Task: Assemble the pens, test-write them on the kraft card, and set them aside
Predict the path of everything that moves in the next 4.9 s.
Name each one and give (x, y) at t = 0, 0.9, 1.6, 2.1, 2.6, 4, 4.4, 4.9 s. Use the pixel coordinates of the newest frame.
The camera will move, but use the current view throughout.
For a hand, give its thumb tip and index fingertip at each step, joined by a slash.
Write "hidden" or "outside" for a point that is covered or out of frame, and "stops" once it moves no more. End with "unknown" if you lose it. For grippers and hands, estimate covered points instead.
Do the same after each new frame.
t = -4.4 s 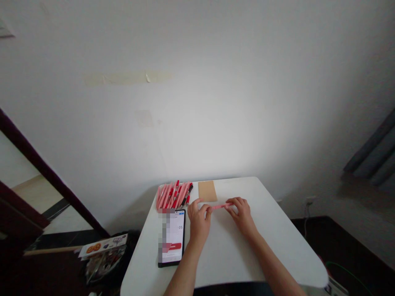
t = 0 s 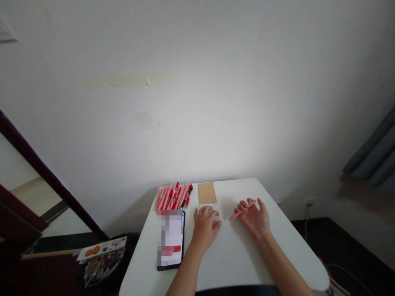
pink pen: (243, 210) (244, 210) (243, 205) (237, 195) (242, 202) (229, 200) stops
brown kraft card: (207, 193) (207, 193) (209, 196) (215, 207) (217, 209) (229, 221) stops
left hand: (219, 223)/(219, 216) (218, 223)/(218, 216) (214, 217)/(211, 206) (212, 217)/(213, 212) (213, 219)/(214, 210) (220, 225)/(218, 213) stops
right hand: (256, 198)/(253, 205) (256, 198)/(251, 201) (252, 197)/(249, 197) (248, 197)/(243, 195) (241, 200)/(236, 198) (222, 200)/(221, 204) (219, 203)/(219, 206) (219, 203)/(218, 207)

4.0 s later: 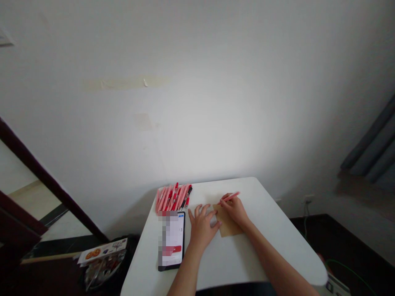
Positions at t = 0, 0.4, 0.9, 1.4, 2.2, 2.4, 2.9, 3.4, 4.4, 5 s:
pink pen: (228, 199) (226, 199) (226, 199) (227, 199) (229, 197) (229, 197) (234, 197) (234, 198) (241, 195) (245, 201)
brown kraft card: (228, 220) (228, 220) (228, 220) (228, 220) (228, 220) (228, 220) (225, 214) (212, 201) (208, 197) (207, 197)
left hand: (220, 224)/(217, 213) (220, 223)/(216, 211) (219, 222)/(217, 210) (219, 221)/(216, 211) (220, 221)/(216, 211) (220, 222)/(216, 210) (218, 218)/(213, 207) (206, 205)/(204, 197) (221, 214)/(218, 204) (220, 213)/(217, 205)
right hand: (222, 200)/(221, 204) (219, 202)/(219, 205) (219, 202)/(218, 207) (221, 202)/(220, 204) (223, 200)/(222, 204) (222, 199)/(222, 203) (226, 197)/(225, 198) (225, 198)/(224, 200) (236, 195)/(239, 186) (256, 191)/(250, 203)

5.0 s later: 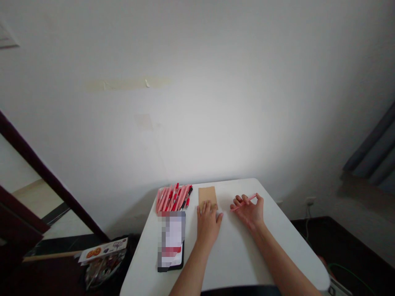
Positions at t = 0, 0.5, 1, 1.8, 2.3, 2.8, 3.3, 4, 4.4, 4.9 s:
pink pen: (245, 202) (240, 200) (237, 190) (254, 190) (254, 188) (258, 188) (259, 187) (260, 187) (259, 186) (260, 189)
left hand: (220, 214)/(217, 206) (220, 214)/(218, 206) (227, 209)/(226, 197) (246, 198)/(246, 187) (248, 195)/(250, 186) (252, 192)/(254, 185) (255, 190)/(257, 184) (256, 190)/(257, 184) (252, 191)/(252, 184) (220, 199)/(218, 193)
right hand: (257, 192)/(250, 205) (246, 191)/(240, 198) (237, 193)/(236, 188) (256, 193)/(254, 191) (258, 193)/(256, 191) (262, 192)/(260, 192) (266, 196)/(262, 192) (266, 195)/(262, 191) (264, 195)/(262, 191) (239, 198)/(235, 194)

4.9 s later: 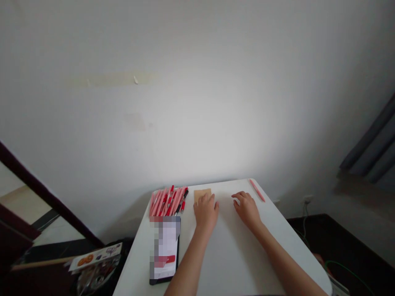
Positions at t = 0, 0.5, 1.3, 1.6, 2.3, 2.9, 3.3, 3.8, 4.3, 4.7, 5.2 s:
black and clear pen: (183, 199) (183, 199) (183, 199) (183, 199) (183, 198) (200, 198) (220, 207) (218, 212) stops
left hand: (216, 202)/(214, 196) (204, 212)/(204, 206) (193, 208)/(193, 208) (180, 205)/(180, 205) (177, 203)/(177, 204) (195, 203)/(196, 203) (211, 213)/(213, 211) (213, 216)/(215, 212) (213, 217)/(214, 213) stops
right hand: (237, 200)/(232, 197) (222, 208)/(217, 205) (221, 209)/(217, 208) (221, 209)/(217, 208) (221, 209)/(217, 209) (222, 207)/(217, 206) (228, 204)/(226, 196) (223, 212)/(220, 209) stops

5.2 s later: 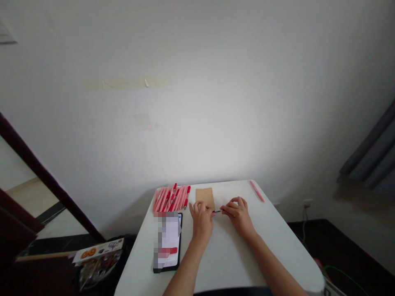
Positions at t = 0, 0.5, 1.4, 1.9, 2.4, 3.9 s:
left hand: (212, 213)/(215, 213) (212, 212)/(212, 208) (209, 211)/(211, 208) (212, 211)/(212, 207) (208, 210)/(210, 212) (212, 213)/(210, 207)

